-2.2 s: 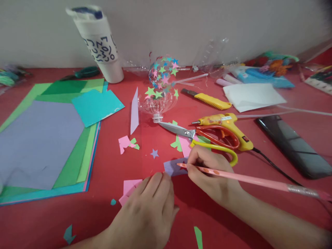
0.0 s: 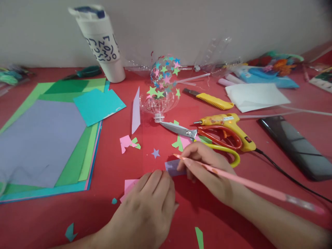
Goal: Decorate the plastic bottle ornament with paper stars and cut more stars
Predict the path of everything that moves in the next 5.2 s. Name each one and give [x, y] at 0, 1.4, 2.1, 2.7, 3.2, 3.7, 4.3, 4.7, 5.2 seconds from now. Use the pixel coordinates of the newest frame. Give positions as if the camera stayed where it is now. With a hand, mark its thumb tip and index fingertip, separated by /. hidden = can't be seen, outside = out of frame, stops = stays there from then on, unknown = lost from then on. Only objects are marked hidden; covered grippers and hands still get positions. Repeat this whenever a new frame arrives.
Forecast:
pink pencil: [247, 183] [168, 147] [168, 156] stops
scissors with yellow and red handles: [201, 138] [201, 138] [197, 136] [212, 146] [208, 152] [209, 166] [210, 183] [205, 184] [205, 184]
small purple paper piece: [175, 167] [177, 174] [175, 174] [176, 176] [180, 169] [139, 123] [144, 126] [143, 128] [147, 131]
left hand: [173, 198]/[173, 184] [157, 177]/[167, 164] [160, 173]/[164, 170] [160, 175]/[166, 171] [179, 173]/[174, 169] [138, 134]/[135, 139] [137, 135]/[138, 147] [137, 136]/[139, 146] [141, 138]/[147, 146]
right hand: [187, 159]/[187, 161] [195, 148]/[187, 144] [207, 144]/[206, 138] [227, 151]/[220, 140] [187, 162]/[206, 152] unknown

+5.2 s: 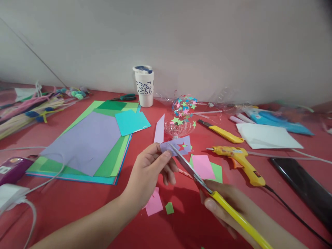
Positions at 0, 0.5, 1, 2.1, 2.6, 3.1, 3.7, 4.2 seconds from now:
small purple paper piece: [174, 147] [174, 147] [174, 146] [174, 147] [173, 147] [173, 147] [176, 146] [179, 152]
right hand: [199, 197]/[209, 208] [202, 199]/[208, 211] [200, 201]/[212, 211] [202, 203]/[206, 214] [197, 197]/[202, 209] [196, 195]/[214, 208] [208, 201]/[218, 210] [210, 204]/[221, 211]

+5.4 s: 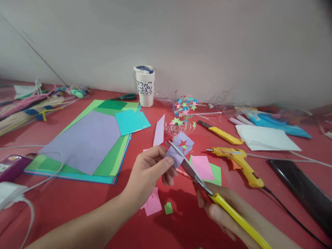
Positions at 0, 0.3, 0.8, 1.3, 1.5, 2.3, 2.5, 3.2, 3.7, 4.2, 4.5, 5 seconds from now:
small purple paper piece: [178, 150] [176, 150] [175, 150] [175, 150] [174, 149] [173, 149] [173, 150] [163, 141] [163, 143] [163, 145] stops
left hand: [173, 158]/[169, 165] [177, 160]/[175, 169] [176, 161]/[173, 169] [175, 161]/[171, 170] [176, 159]/[173, 168] [175, 159]/[171, 168] [173, 157]/[169, 167] [163, 145]/[161, 152] [162, 146]/[162, 154] [165, 149]/[163, 157] [166, 150]/[163, 157] [167, 150]/[165, 157]
right hand: [207, 203]/[211, 209] [205, 201]/[210, 211] [205, 197]/[209, 211] [205, 197]/[205, 212] [202, 197]/[203, 213] [198, 196]/[213, 208] [197, 196]/[215, 207] [198, 191]/[214, 204] [200, 197]/[210, 209] [202, 201]/[209, 210] [201, 198]/[209, 210] [201, 197]/[214, 210]

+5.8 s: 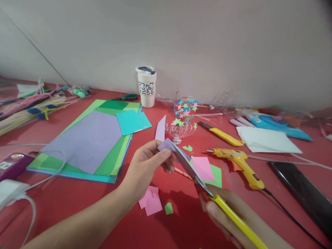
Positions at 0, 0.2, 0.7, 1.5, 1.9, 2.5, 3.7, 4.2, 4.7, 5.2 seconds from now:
small purple paper piece: [165, 145] [165, 145] [164, 146] [164, 146] [164, 145] [166, 149] [168, 150] [169, 151] stops
left hand: [170, 149]/[171, 156] [170, 149]/[169, 158] [168, 150]/[167, 157] [167, 150]/[166, 158] [167, 148]/[166, 156] [169, 152]/[168, 158] [170, 152]/[168, 159] [172, 154]/[168, 162] stops
right hand: [204, 204]/[211, 217] [204, 204]/[214, 215] [204, 206]/[213, 217] [201, 199]/[214, 215] [205, 197]/[214, 215] [206, 209]/[209, 216] [204, 205]/[213, 213] [206, 203]/[214, 215] [202, 202]/[194, 204] [200, 201]/[206, 217]

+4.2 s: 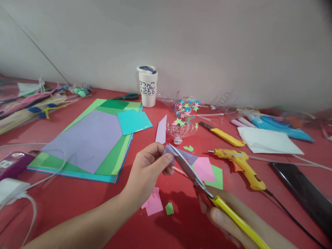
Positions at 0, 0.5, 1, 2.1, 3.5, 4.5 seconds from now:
small purple paper piece: [170, 151] [172, 153] [172, 153] [167, 145] [165, 142] [165, 142]
left hand: [173, 154]/[169, 162] [174, 154]/[169, 163] [174, 155]/[171, 164] [167, 146]/[165, 153] stops
right hand: [208, 204]/[215, 216] [204, 203]/[195, 205] [201, 202]/[207, 218] [199, 197]/[204, 213] [202, 207]/[204, 219] [201, 204]/[210, 218]

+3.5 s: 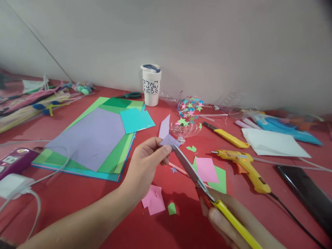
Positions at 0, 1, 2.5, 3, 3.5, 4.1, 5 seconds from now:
small purple paper piece: [169, 142] [169, 142] [173, 149] stops
left hand: [170, 147]/[168, 154] [169, 147]/[167, 153] [173, 151]/[174, 157] [175, 152]/[175, 157] [175, 153]/[175, 158] [176, 153]/[174, 159] [178, 155]/[175, 164]
right hand: [207, 209]/[208, 220] [206, 205]/[215, 219] [211, 210]/[215, 217] [211, 211]/[209, 215] [209, 207]/[209, 215] [209, 204]/[215, 215] [205, 204]/[200, 213]

